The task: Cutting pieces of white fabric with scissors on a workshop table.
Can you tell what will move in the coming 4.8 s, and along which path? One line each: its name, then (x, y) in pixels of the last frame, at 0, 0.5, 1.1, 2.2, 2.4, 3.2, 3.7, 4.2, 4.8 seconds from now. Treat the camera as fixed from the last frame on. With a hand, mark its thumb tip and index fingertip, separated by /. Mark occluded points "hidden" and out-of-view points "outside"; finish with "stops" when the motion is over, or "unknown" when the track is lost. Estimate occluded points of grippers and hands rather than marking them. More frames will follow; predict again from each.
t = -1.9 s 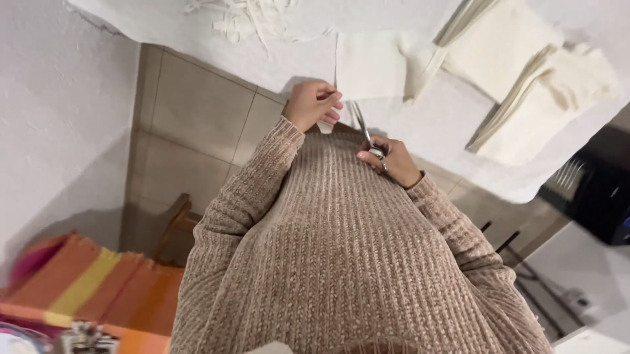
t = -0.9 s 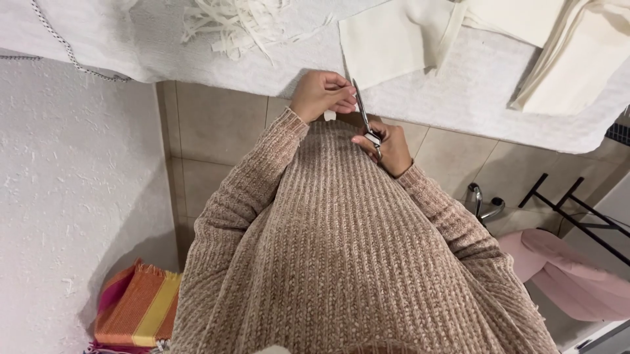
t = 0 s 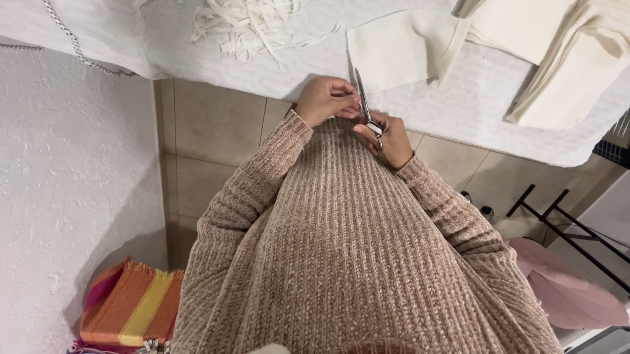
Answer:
metal scissors: (368, 114) (367, 112) (367, 102) (365, 94) (364, 88) (429, 69) (497, 90) (504, 81) (513, 68)
white fabric piece: (401, 49) (400, 55) (405, 57) (406, 56) (406, 55) (403, 46) (403, 46) (405, 53) outside
left hand: (354, 101)/(355, 98) (352, 103)/(354, 99) (356, 104)/(356, 99) (359, 114)/(356, 107) (359, 113)/(354, 109) (279, 46)/(275, 31) (311, 0)/outside (390, 29)/(390, 14) outside
right hand: (354, 125)/(361, 132) (352, 118)/(361, 126) (351, 112)/(364, 124) (352, 103)/(364, 113) (351, 96)/(360, 108) (406, 82)/(417, 67) (494, 112)/(505, 81) (423, 32)/outside outside

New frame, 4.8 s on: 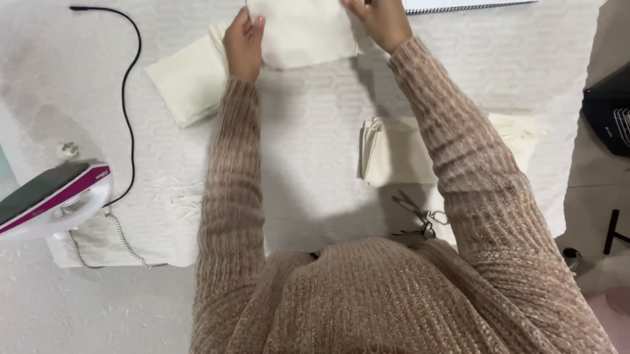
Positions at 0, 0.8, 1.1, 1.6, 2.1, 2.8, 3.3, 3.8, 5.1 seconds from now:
metal scissors: (421, 215) (421, 215) (421, 215) (421, 215) (421, 215) (421, 215) (421, 215) hidden (296, 248)
white fabric piece: (307, 29) (273, 24) (273, 24) (273, 24) (273, 24) hidden hidden hidden hidden
white fabric piece: (404, 150) (404, 150) (404, 150) (382, 125) (372, 132) (348, 172) (341, 186) (316, 169) (287, 176)
left hand: (262, 21)/(258, 25) (355, 113)/(356, 105) (346, 114)/(358, 105) (354, 119)/(363, 116) (336, 120)/(334, 112) (292, 205)/(287, 188) (272, 220)/(258, 214) (299, 209)/(295, 196) (270, 207)/(268, 213)
right hand: outside/(357, 8) (374, 101)/(371, 81) (370, 117)/(359, 93) (367, 116)/(366, 105) (384, 129)/(386, 116) (379, 151)/(385, 156) (356, 153)/(366, 162) (271, 148)/(262, 143) (314, 246)/(298, 234)

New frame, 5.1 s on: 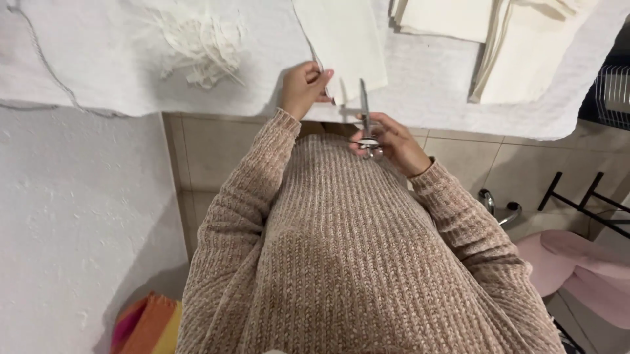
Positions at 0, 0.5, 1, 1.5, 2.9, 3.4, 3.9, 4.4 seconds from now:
metal scissors: (367, 128) (351, 121) (348, 116) (346, 116) (339, 88) (335, 79) (332, 64) (330, 55)
white fabric piece: (343, 47) (352, 44) (355, 46) (351, 43) (350, 35) (351, 33) (350, 30) (351, 27)
left hand: (330, 75)/(325, 82) (328, 86)/(327, 83) (329, 86)/(330, 85) (329, 86)/(328, 86) (327, 92)/(328, 87) stops
right hand: (377, 134)/(360, 117) (346, 140)/(346, 136) (338, 132)/(343, 129) (333, 131)/(343, 130) (329, 102)/(338, 106) (326, 91)/(337, 97) (323, 79)/(334, 87) (319, 70)/(331, 75)

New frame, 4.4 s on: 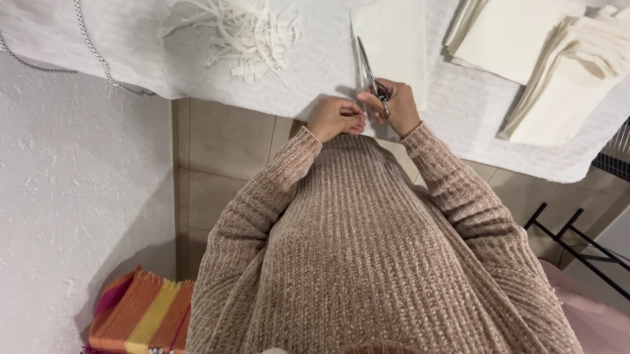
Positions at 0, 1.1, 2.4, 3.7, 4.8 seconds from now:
metal scissors: (374, 84) (369, 54) (452, 86) (364, 142) (350, 137)
white fabric piece: (392, 55) (397, 43) (429, 57) (395, 62) (398, 67)
left hand: (359, 117)/(360, 113) (362, 124)/(364, 119) (423, 14)/outside (340, 92)/(333, 84) (341, 105)/(341, 104)
right hand: (358, 94)/(368, 99) (353, 63)/(364, 73) (444, 93)/(452, 89) (351, 157)/(355, 143) (334, 146)/(344, 151)

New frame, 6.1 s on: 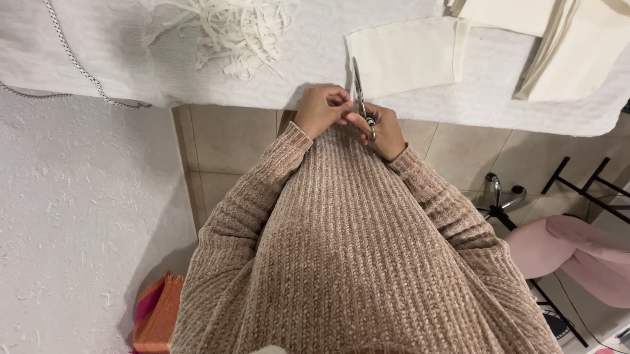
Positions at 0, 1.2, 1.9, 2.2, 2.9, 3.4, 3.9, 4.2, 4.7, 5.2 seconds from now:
metal scissors: (363, 106) (369, 87) (431, 89) (483, 83) stops
white fabric piece: (407, 56) (408, 63) (399, 59) (399, 59) outside outside outside outside outside hidden
white fabric piece: (507, 14) (507, 14) (507, 14) (507, 14) (507, 14) (507, 14) (507, 14) (507, 14) outside (410, 35)
left hand: (349, 106)/(350, 103) (352, 111)/(352, 110) (277, 89)/(273, 83) (325, 37)/(315, 3) (351, 5)/outside outside outside outside outside (353, 55)/(343, 36)
right hand: (347, 114)/(356, 124) (351, 95)/(361, 106) (407, 91)/(422, 83) (487, 94)/(489, 78) outside outside outside outside outside outside

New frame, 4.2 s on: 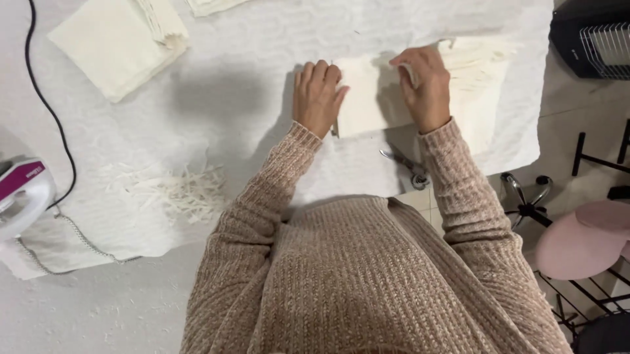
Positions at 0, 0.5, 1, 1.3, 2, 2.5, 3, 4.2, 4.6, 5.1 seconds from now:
metal scissors: (411, 167) (411, 167) (411, 167) (405, 170) (392, 177) (362, 260) (312, 268) (306, 242) (303, 242) (299, 244)
white fabric piece: (372, 95) (367, 123) (313, 200) (283, 205) (282, 196) (289, 201) (295, 203) stops
left hand: (345, 84)/(339, 74) (336, 118)/(335, 112) (283, 220)/(270, 213) (297, 228)/(291, 214) (270, 229)/(282, 227) (282, 232)/(285, 229) (284, 234)/(286, 230) (289, 234)/(290, 230) (288, 234)/(291, 230) (282, 225)/(281, 221)
right hand: (401, 67)/(395, 63) (362, 117)/(358, 92) (345, 159)/(347, 149) (257, 183)/(252, 180) (396, 187)/(399, 185) (349, 240)/(341, 244) (326, 288)/(308, 259) (299, 257)/(307, 255) (295, 256)/(304, 256) (293, 261)/(303, 261)

